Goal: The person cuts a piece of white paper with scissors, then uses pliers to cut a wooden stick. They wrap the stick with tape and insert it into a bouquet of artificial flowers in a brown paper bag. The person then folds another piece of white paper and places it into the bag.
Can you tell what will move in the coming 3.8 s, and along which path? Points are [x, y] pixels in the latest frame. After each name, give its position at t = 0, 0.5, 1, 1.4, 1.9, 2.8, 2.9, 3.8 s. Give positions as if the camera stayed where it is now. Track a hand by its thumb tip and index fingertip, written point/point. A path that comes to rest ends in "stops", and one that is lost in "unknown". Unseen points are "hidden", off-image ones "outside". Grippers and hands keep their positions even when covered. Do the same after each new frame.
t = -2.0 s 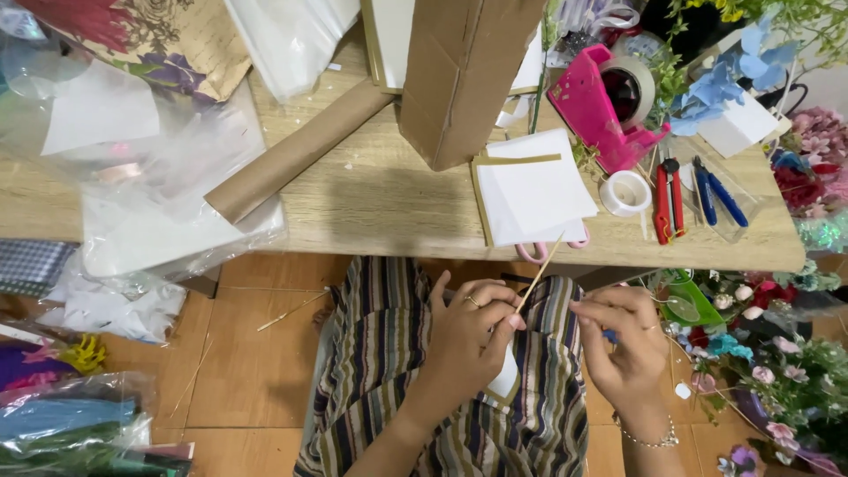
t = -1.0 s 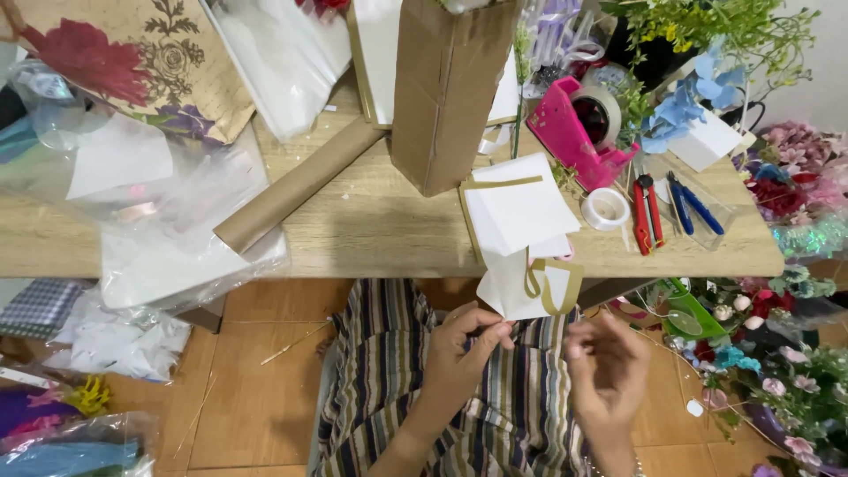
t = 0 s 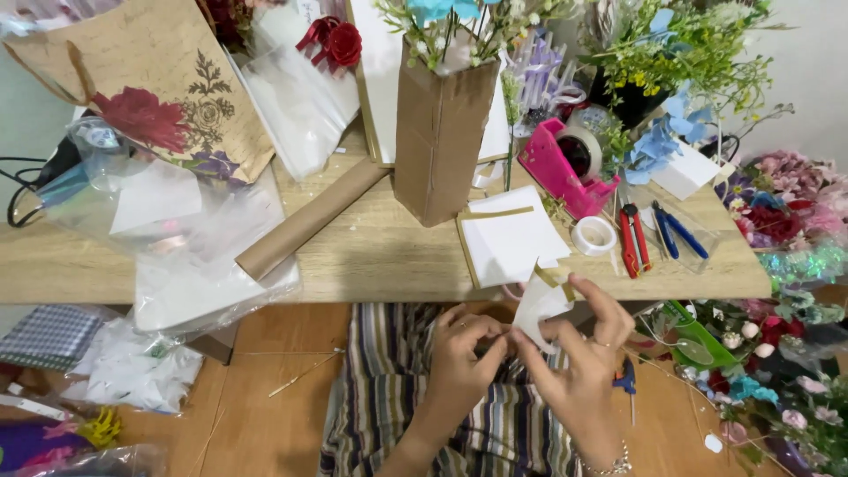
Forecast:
folded white gold-edged paper on a stick: [541, 302] [488, 287] [440, 255] [486, 206] [604, 55] [618, 68] [615, 75] [582, 71]
brown cardboard holder with artificial flower bouquet: [441, 138] [441, 138] [441, 138] [441, 138] [430, 128] [446, 120] stops
left hand: [508, 333]/[510, 342] [465, 316]/[461, 324] [443, 293]/[449, 295] [467, 261]/[458, 267] [454, 107]/[371, 40] [477, 99]/[408, 56] stops
right hand: [513, 333]/[535, 335] [470, 327]/[476, 335] [432, 339]/[422, 343] [455, 296]/[444, 265] [483, 77]/[475, 71] [493, 82]/[498, 91] [493, 86]/[489, 98] [478, 94]/[489, 79]

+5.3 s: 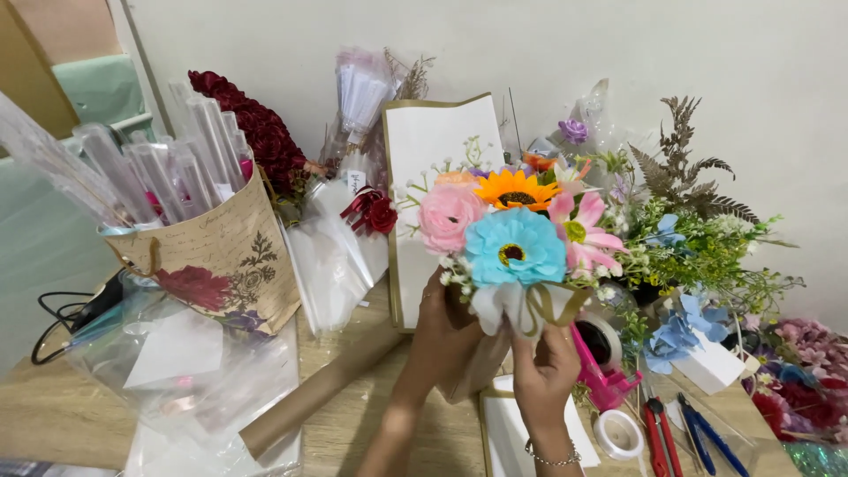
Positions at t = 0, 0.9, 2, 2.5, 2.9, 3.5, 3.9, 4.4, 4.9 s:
folded white gold-edged paper on a stick: [527, 307] [361, 203] [361, 203] [361, 203] hidden hidden hidden hidden hidden
brown cardboard holder with artificial flower bouquet: [477, 338] [470, 338] [433, 326] stops
thin wooden stick: hidden hidden hidden hidden hidden hidden hidden [596, 409] [582, 427]
left hand: [495, 316]/[474, 256] [462, 291]/[468, 281] [401, 282]/[388, 243] [385, 420]/[381, 399] [372, 466]/[382, 444] [406, 475]/[413, 458] [402, 467]/[407, 455] outside [501, 470]/[506, 471]
right hand: [516, 325]/[516, 309] [490, 360]/[514, 311] [468, 349]/[475, 320] [597, 402]/[595, 386] outside outside [755, 448]/[743, 471] [625, 416]/[617, 438] [589, 462]/[584, 448]

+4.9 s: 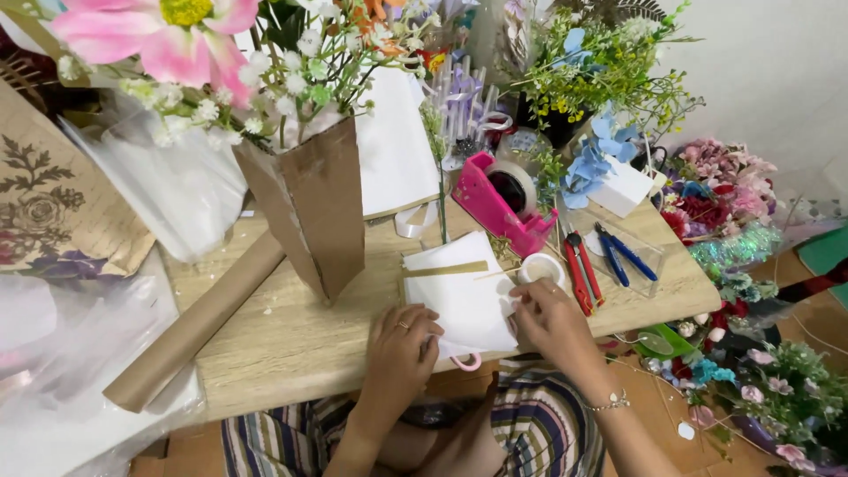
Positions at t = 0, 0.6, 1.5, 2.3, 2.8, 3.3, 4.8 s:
thin wooden stick: [501, 273] [494, 311] stops
white paper sheet with gold edge: [460, 309] [457, 318] [432, 456] [473, 466] [456, 474] outside outside
left hand: [431, 338]/[437, 337] [408, 317]/[409, 309] [399, 430]/[410, 392] outside/[461, 441] outside/[445, 457] [437, 474]/[453, 475] [438, 471]/[436, 473]
right hand: [517, 305]/[512, 295] [507, 281]/[504, 264] [560, 439]/[553, 413] outside/[468, 428] [474, 474]/[471, 450] [493, 473]/[492, 439] outside

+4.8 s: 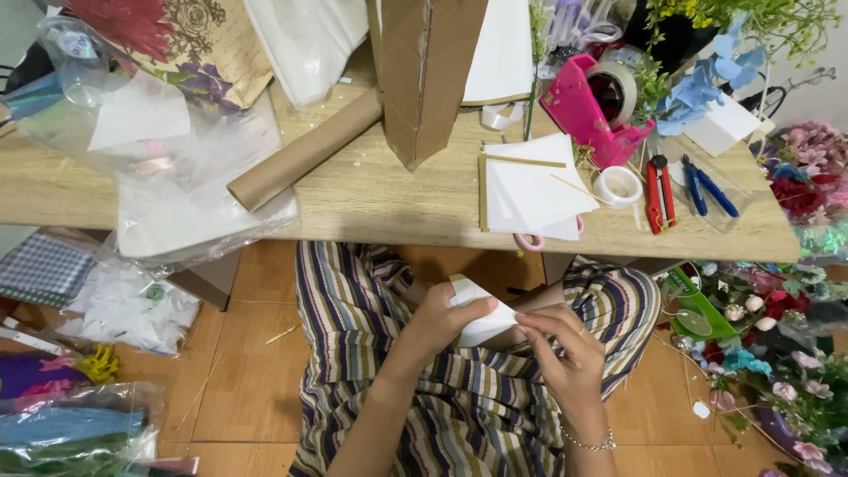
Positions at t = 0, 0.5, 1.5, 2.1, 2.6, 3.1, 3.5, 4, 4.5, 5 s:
thin wooden stick: [575, 187] [575, 187] [575, 187] [568, 183] [529, 293] [525, 304] [527, 310] [526, 317] [544, 272] [524, 157]
white paper sheet with gold edge: [482, 315] [489, 312] [496, 330] [485, 309] [492, 310] [495, 313] [495, 319] [505, 320] [521, 283] [482, 224]
left hand: [496, 303]/[491, 310] [479, 288]/[463, 249] [514, 333]/[509, 330] [499, 311]/[496, 303] [503, 315]/[500, 298] [506, 320]/[501, 308] [502, 318]/[494, 320] [499, 317]/[495, 329] [530, 279]/[522, 281] [494, 204]/[491, 223]
right hand: [521, 329]/[518, 318] [530, 309]/[523, 304] [522, 330]/[518, 327] [584, 191]/[581, 184] [558, 300]/[545, 288] [544, 314]/[542, 300] [552, 312]/[541, 307] [524, 328]/[530, 323] [548, 282]/[541, 277] [681, 116]/[672, 115]

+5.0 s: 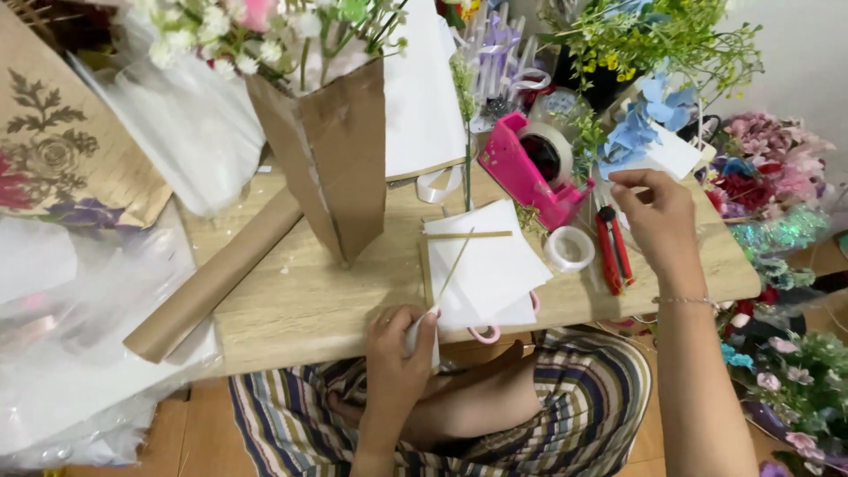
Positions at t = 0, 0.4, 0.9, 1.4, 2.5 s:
thin wooden stick: [454, 268] [462, 259] [466, 262] [474, 253] [471, 233]
white paper sheet with gold edge: [424, 338] [433, 330] [437, 333] [445, 324] [443, 308]
left hand: [432, 316]/[435, 331] [443, 311]/[449, 332] [447, 313]/[455, 332] [453, 304]/[462, 324] [452, 290]/[463, 310]
right hand: [616, 185]/[607, 183] [567, 178]/[580, 189] [615, 194]/[628, 196] [615, 228]/[613, 232] [586, 212]/[580, 211]

